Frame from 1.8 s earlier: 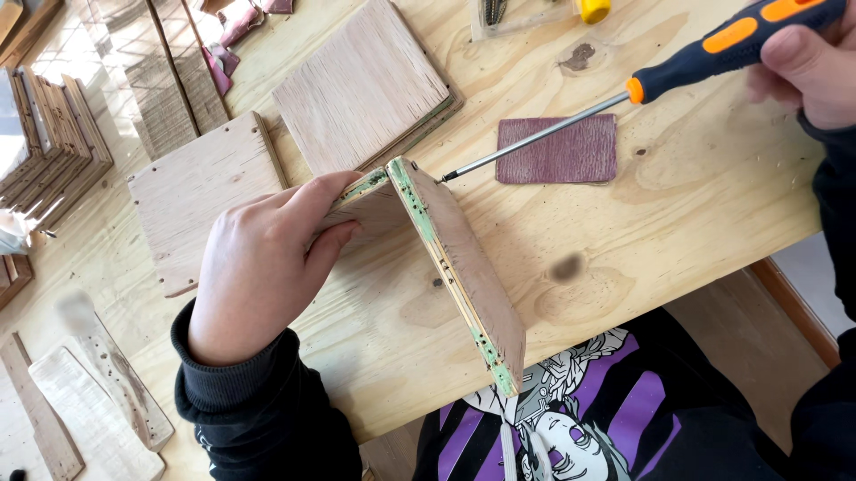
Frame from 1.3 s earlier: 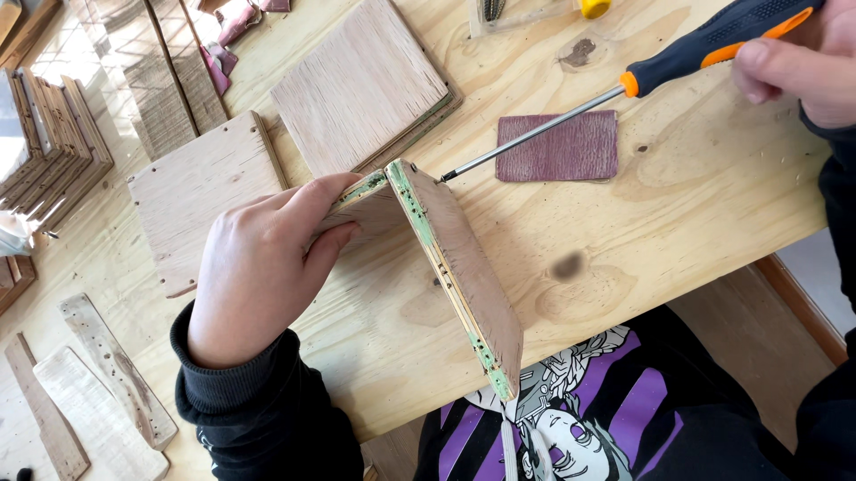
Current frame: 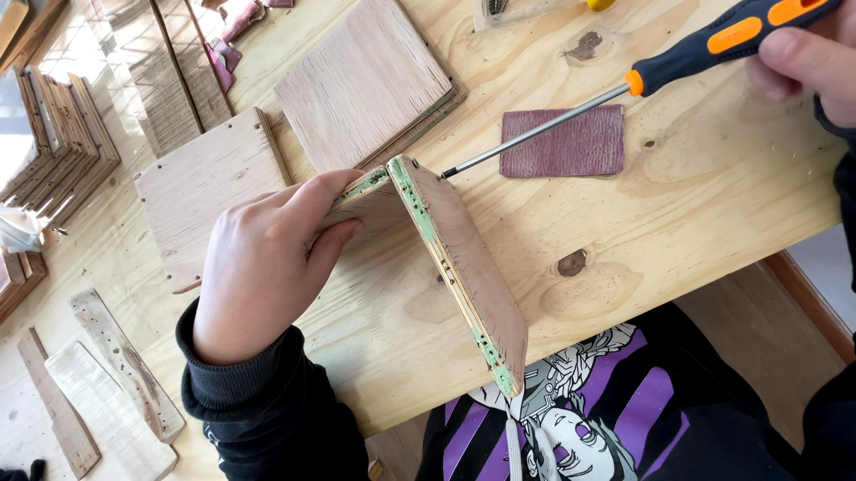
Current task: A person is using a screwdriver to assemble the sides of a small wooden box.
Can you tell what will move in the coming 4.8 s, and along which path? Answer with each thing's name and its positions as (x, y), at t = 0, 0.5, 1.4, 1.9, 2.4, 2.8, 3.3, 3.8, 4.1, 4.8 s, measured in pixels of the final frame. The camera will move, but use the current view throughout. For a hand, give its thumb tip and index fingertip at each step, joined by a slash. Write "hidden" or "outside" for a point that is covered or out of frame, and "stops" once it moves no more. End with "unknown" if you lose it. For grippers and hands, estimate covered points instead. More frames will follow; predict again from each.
navy and orange screwdriver: (638, 81) (644, 88) (645, 86) (643, 91) (645, 99) (641, 96) (639, 102) (622, 92) (606, 82) (597, 87)
right hand: (786, 39)/(755, 57) (782, 26)/(757, 23) (773, 26)/(758, 36) (749, 59)/(759, 13) (781, 29)/(764, 46) (758, 53)/(750, 27) (755, 71)/(765, 52) unknown

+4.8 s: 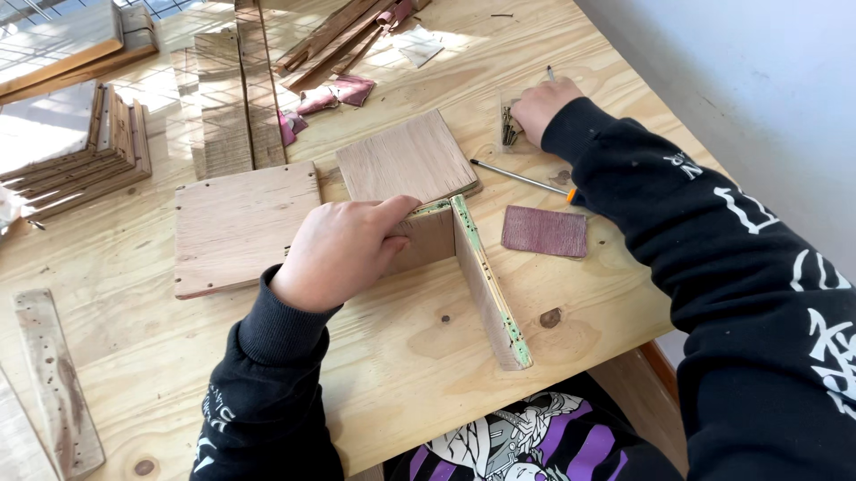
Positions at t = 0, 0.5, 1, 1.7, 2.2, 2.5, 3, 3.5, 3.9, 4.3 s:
navy and orange screwdriver: (572, 195) (572, 195) (572, 195) (572, 195) (572, 195) (572, 195) (572, 195) (572, 195) (579, 189) (615, 255)
L-shaped plywood box assembly: (464, 243) (463, 240) (450, 255) (464, 240) (470, 248) (470, 247) (468, 252) (466, 250) (446, 262) (424, 287)
small metal screw: hidden (482, 230) (474, 243) (478, 233) hidden hidden hidden hidden (464, 248) (464, 248)
left hand: (397, 239)/(401, 212) (405, 237)/(416, 208) (405, 236)/(414, 205) (344, 281)/(279, 197) (347, 274)/(331, 261) (346, 274)/(328, 263) (342, 279)/(334, 272) (339, 279)/(336, 271) (336, 283)/(331, 277) (316, 288)/(311, 274)
right hand: (526, 121)/(524, 127) (496, 223)/(500, 222) (496, 222)/(499, 239) (476, 239)/(474, 236) (445, 241)/(448, 246) (443, 237)/(453, 240) (475, 237)/(467, 237) (601, 217)/(610, 188) (628, 216)/(633, 192) (672, 272)/(684, 244)

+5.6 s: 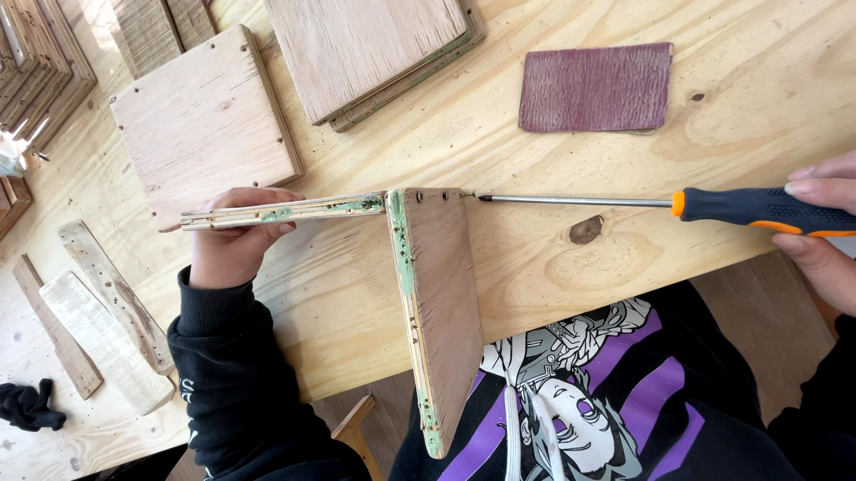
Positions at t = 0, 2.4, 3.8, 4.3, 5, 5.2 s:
navy and orange screwdriver: (681, 204) hidden hidden (772, 91) (794, 81) (801, 81)
L-shaped plywood box assembly: (423, 247) (422, 238) (434, 232) (436, 184) stops
plywood panel with green-marked edge: (368, 43) (368, 43) (368, 43) (368, 43) (368, 43) (362, 15)
left hand: (295, 225)/(282, 206) (298, 219)/(285, 195) (304, 219)/(288, 194) (280, 200)/(275, 181) (340, 100)/outside (354, 138)/outside

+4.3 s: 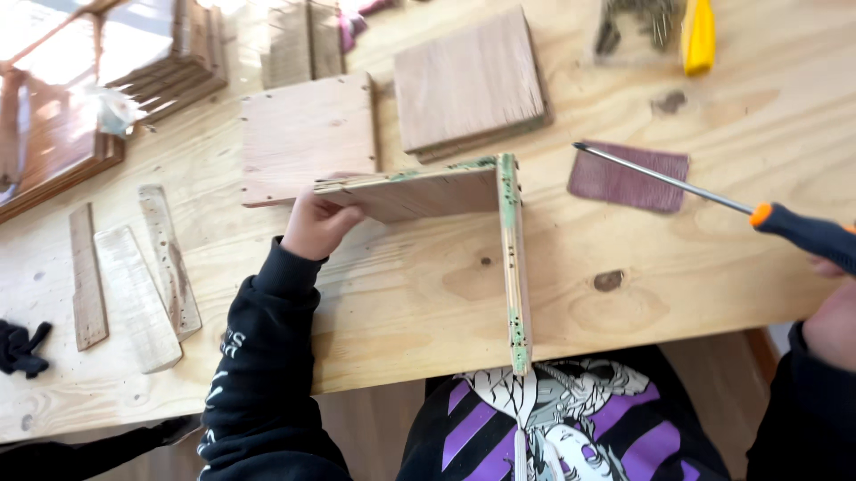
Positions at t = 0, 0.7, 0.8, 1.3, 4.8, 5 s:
navy and orange screwdriver: (764, 215) (778, 196) (783, 198) (779, 196) hidden hidden
plywood panel with green-marked edge: (468, 80) (468, 80) (467, 87) (445, 61) (339, 297) (343, 299)
left hand: (365, 201)/(367, 185) (441, 138)/(417, 26) (443, 167)/(449, 35) (428, 128)/(423, 12) (305, 265)/(327, 275) (303, 280)/(313, 279)
right hand: (855, 251)/(822, 266) outside outside outside unknown

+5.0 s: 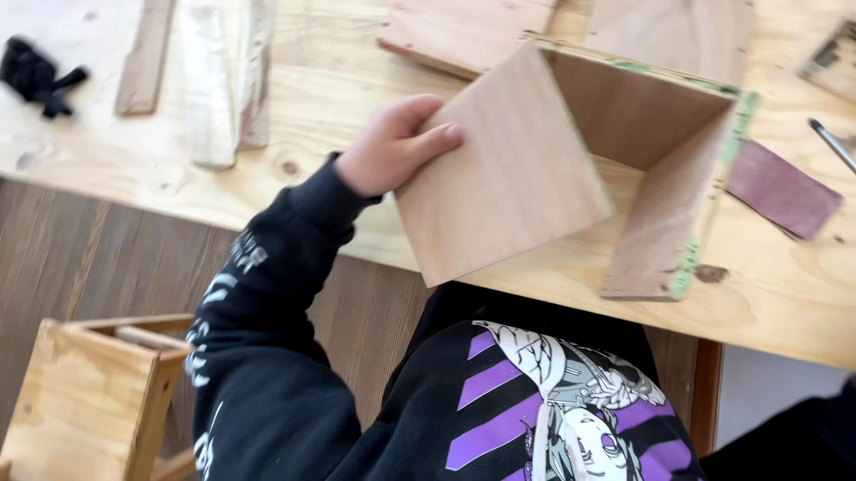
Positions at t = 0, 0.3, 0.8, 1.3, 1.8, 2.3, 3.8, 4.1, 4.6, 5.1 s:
plywood panel with green-marked edge: (502, 167) (496, 219) (548, 247) (562, 249) (544, 249) (534, 247) (522, 249) (524, 249) (535, 251) (519, 245)
left hand: (460, 132)/(456, 140) (508, 234)/(481, 190) (559, 265)/(533, 223) (538, 259)/(521, 209) (493, 241)/(491, 189) (499, 243)/(490, 188) (485, 247)/(465, 209) (483, 248)/(466, 209) (492, 250)/(479, 212) (489, 245)/(478, 210)

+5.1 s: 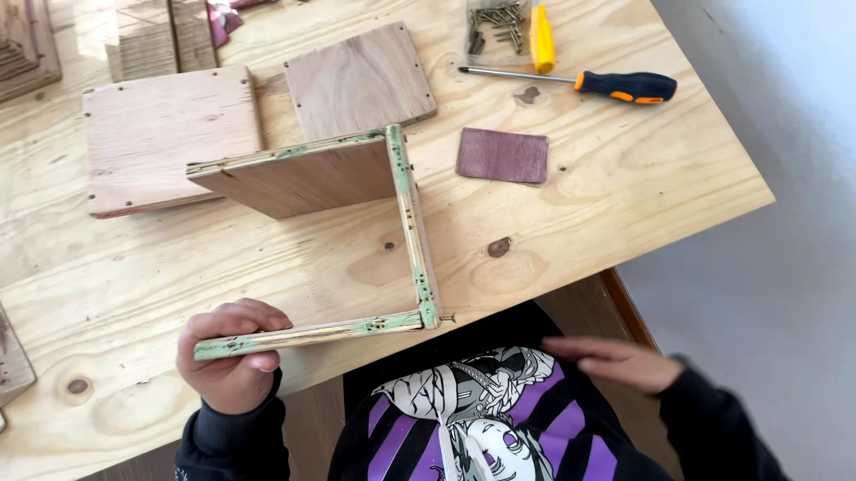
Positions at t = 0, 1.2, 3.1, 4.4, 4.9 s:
navy and orange screwdriver: (580, 81) hidden hidden (652, 257) (649, 260)
plywood panel with green-marked edge: (310, 335) (324, 325) (332, 314) (328, 310) (325, 311)
small metal screw: (448, 319) (448, 319) hidden (449, 282) (445, 277)
left hand: (274, 359)/(251, 330) (284, 349)/(257, 320) (283, 336)/(253, 310) (281, 330)/(249, 307) (279, 334)/(246, 309)

